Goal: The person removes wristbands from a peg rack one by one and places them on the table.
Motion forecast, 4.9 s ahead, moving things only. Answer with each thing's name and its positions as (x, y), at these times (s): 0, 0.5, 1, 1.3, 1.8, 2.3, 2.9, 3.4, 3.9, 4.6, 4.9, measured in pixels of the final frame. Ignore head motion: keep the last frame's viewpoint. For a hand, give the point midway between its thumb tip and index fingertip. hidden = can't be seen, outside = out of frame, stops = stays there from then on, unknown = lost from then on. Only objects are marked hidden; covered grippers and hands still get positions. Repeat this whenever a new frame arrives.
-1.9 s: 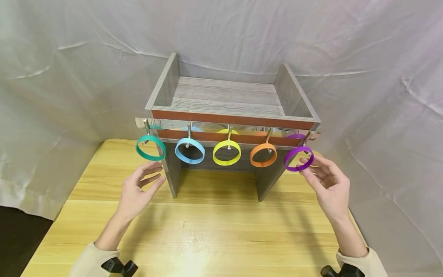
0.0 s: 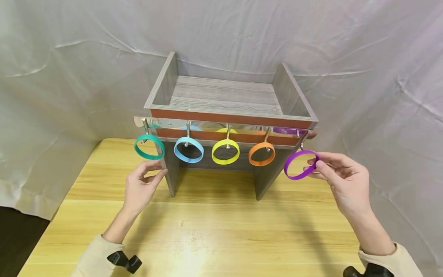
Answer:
purple wristband: (302, 165) (303, 176) (281, 199) (271, 207) (264, 217) (264, 220) stops
right hand: (318, 160) (319, 169) (295, 191) (283, 201) (274, 213) (274, 219) (276, 219) (275, 219) (275, 219) (280, 208) (278, 204)

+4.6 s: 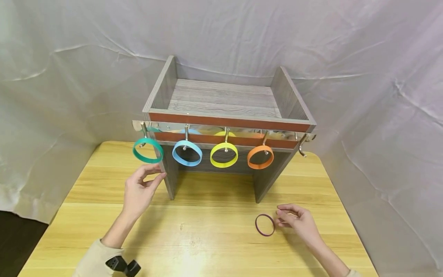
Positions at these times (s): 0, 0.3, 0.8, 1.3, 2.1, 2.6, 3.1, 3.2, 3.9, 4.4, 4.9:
orange wristband: (260, 157) (260, 157) (260, 157) (260, 157) (259, 158) (257, 159) (257, 159) (257, 159) (266, 166) (257, 189) (248, 202)
right hand: (279, 211) (277, 207) (277, 193) (276, 176) (269, 164) (267, 165) (268, 166) (270, 165) (280, 170) (271, 191) (261, 203)

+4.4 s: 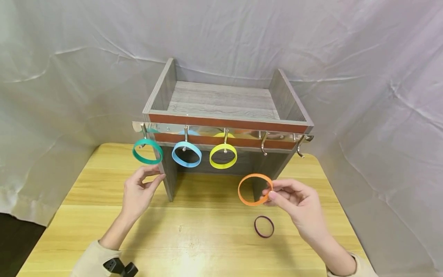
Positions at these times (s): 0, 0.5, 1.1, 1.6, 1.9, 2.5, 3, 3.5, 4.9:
orange wristband: (255, 190) (247, 203) (242, 216) (240, 221) (239, 222) (238, 225) stops
right hand: (270, 192) (260, 203) (251, 214) (250, 218) (248, 219) (247, 221) (248, 221) (249, 221) (246, 183)

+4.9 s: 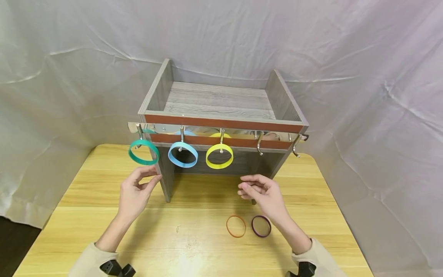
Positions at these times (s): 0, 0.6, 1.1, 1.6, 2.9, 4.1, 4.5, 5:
yellow wristband: (219, 156) (219, 156) (219, 156) (219, 157) (220, 161) (217, 176) (216, 187) (216, 198)
right hand: (243, 183) (238, 171) (231, 164) (227, 163) (232, 165) (230, 178) (229, 188) (227, 199)

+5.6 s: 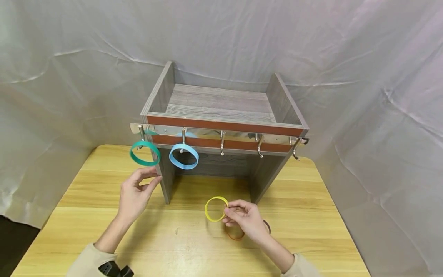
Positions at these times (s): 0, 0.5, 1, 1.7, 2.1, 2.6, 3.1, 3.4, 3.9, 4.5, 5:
yellow wristband: (217, 209) (214, 220) (211, 226) (211, 229) stops
right hand: (225, 210) (223, 220) (218, 224) (218, 226) (220, 226) (220, 227) (223, 224) (225, 214) (219, 200) (212, 185) (206, 173)

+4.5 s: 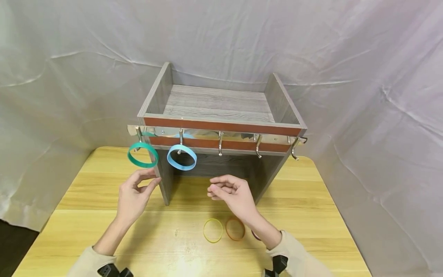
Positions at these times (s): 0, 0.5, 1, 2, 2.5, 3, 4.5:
light blue wristband: (182, 158) (182, 158) (182, 158) (183, 158) (182, 160) (183, 162) (194, 192)
right hand: (211, 185) (205, 174) (197, 169) (194, 166) (195, 167) (196, 167) (209, 191)

